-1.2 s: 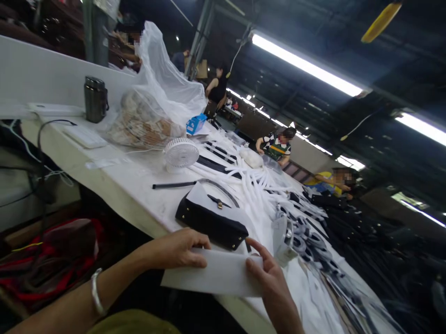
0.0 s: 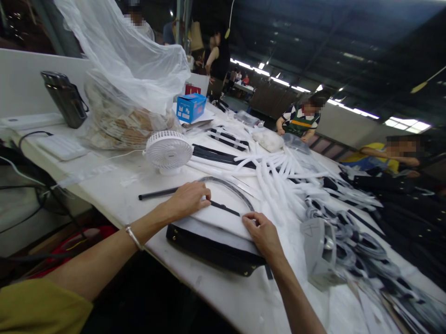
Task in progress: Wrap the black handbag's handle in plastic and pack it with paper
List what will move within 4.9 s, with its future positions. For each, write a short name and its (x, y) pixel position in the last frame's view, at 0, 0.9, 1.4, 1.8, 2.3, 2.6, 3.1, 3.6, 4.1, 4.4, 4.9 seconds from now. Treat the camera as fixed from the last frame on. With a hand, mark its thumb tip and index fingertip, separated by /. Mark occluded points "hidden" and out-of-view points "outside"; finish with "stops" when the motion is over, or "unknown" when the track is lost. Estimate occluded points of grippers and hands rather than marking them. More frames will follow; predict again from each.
flat white foam pad: (223, 220) (213, 234) (214, 234) (214, 229) (217, 229) (212, 226) (214, 233) (221, 234) (215, 232) stops
left hand: (209, 201)/(210, 201) (207, 263)/(218, 240) (208, 260)/(219, 238) (214, 253)/(222, 237) (203, 247)/(213, 229) (188, 219)/(191, 221) (202, 228)/(206, 221) (200, 235)/(208, 224) (194, 226)/(202, 216) (186, 225)/(193, 205) (198, 201)/(192, 200)
right hand: (244, 219)/(243, 219) (219, 270)/(222, 240) (223, 269)/(221, 240) (229, 270)/(222, 238) (225, 272)/(226, 235) (224, 271)/(224, 233) (230, 273)/(218, 240) (283, 246)/(275, 227) (221, 269)/(220, 236) (224, 270)/(221, 237) (225, 272)/(217, 237)

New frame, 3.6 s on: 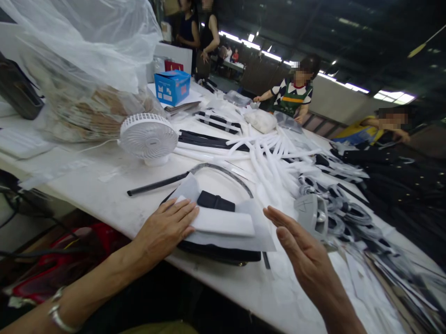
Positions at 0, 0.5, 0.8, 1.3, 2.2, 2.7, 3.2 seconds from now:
black handbag with tissue lining: (213, 223) (209, 221) (210, 223) (207, 224) (208, 227) (208, 230) (208, 232)
flat white foam pad: (215, 221) (209, 219) (207, 216) (207, 219) (210, 225) (210, 228) (210, 231)
left hand: (192, 224)/(200, 211) (186, 216)/(194, 205) (175, 216)/(182, 195) (188, 189)/(181, 190) (214, 249)/(221, 219) unknown
right hand: (279, 227)/(270, 208) (218, 253)/(214, 222) (221, 253)/(215, 223) (222, 255)/(211, 224) (222, 251)/(209, 229) unknown

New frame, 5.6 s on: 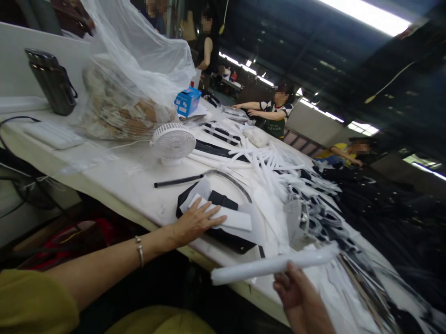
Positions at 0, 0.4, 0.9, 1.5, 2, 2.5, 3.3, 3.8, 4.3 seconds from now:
long white foam roll: (276, 264) (228, 242) (229, 238) hidden hidden hidden hidden hidden hidden
right hand: (285, 264)/(283, 263) (215, 233)/(219, 235) (219, 231)/(219, 233) (230, 241)/(227, 216) (230, 235)/(227, 214) (220, 246)/(225, 224) (237, 238)/(226, 221) (233, 235)/(223, 219) (237, 232)/(225, 216)

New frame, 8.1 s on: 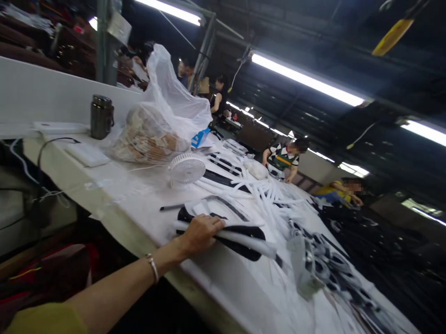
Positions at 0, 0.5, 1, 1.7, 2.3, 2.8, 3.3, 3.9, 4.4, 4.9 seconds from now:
black handbag with tissue lining: (222, 234) (222, 232) (220, 236) (210, 236) (210, 235) (210, 237) (208, 237) (211, 243) (210, 240) (210, 244)
flat white foam pad: (215, 218) (209, 212) (221, 227) (212, 231) (212, 230) (215, 233) (212, 226) (214, 235) (212, 237) (212, 241)
long white foam roll: (226, 238) (233, 232) hidden hidden (236, 260) (236, 264) (234, 258) hidden hidden hidden
clear plastic strip: hidden hidden hidden (224, 213) (233, 229) (226, 242) (219, 243) (222, 253) (219, 260) (219, 270)
left hand: (215, 234)/(224, 226) (214, 228)/(216, 216) (215, 240)/(223, 236) (207, 242)/(213, 238) (212, 243)/(218, 238) (213, 245)/(223, 238) (207, 242)/(220, 237) (210, 251)/(223, 248) (206, 261)/(221, 252) unknown

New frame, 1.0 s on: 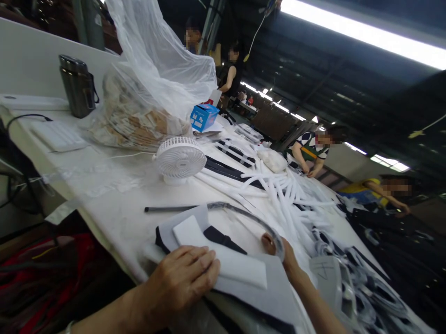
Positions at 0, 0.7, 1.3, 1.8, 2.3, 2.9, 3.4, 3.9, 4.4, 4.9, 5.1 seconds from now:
black handbag with tissue lining: (217, 267) (203, 260) (204, 259) (205, 260) (203, 257) (207, 266) (204, 264) (203, 273) stops
flat white foam pad: (220, 256) (205, 259) (206, 257) (210, 261) (206, 252) (208, 264) (206, 266) (205, 275) (201, 270) (202, 274) (203, 274)
clear plastic strip: hidden (230, 218) (238, 261) (223, 290) (215, 283) (218, 299) (213, 308) (211, 331) outside outside outside
left hand: (207, 282)/(221, 271) (193, 282)/(207, 270) (203, 282)/(214, 269) (205, 281)/(222, 273) (195, 280)/(216, 272) (199, 293)/(220, 289) (193, 305)/(217, 294) unknown

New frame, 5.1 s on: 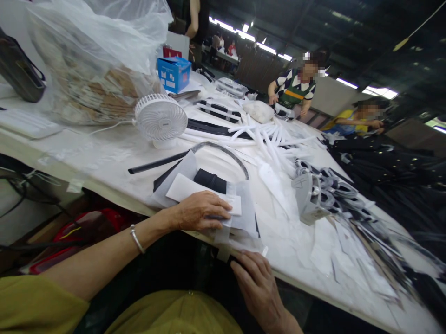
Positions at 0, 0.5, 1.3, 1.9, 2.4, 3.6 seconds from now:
clear plastic strip: (224, 232) (225, 235) (219, 267) (231, 259) (231, 257) (232, 209)
left hand: (224, 227)/(230, 220) (223, 230)/(233, 219) (224, 227)/(231, 220) (223, 230)/(229, 219) (225, 225)/(222, 223) (221, 213)/(225, 218)
right hand: (243, 271)/(233, 265) (234, 253)/(226, 252) (231, 261)/(217, 259) (237, 244)/(221, 243) (237, 245)/(222, 240) (231, 201)/(231, 205)

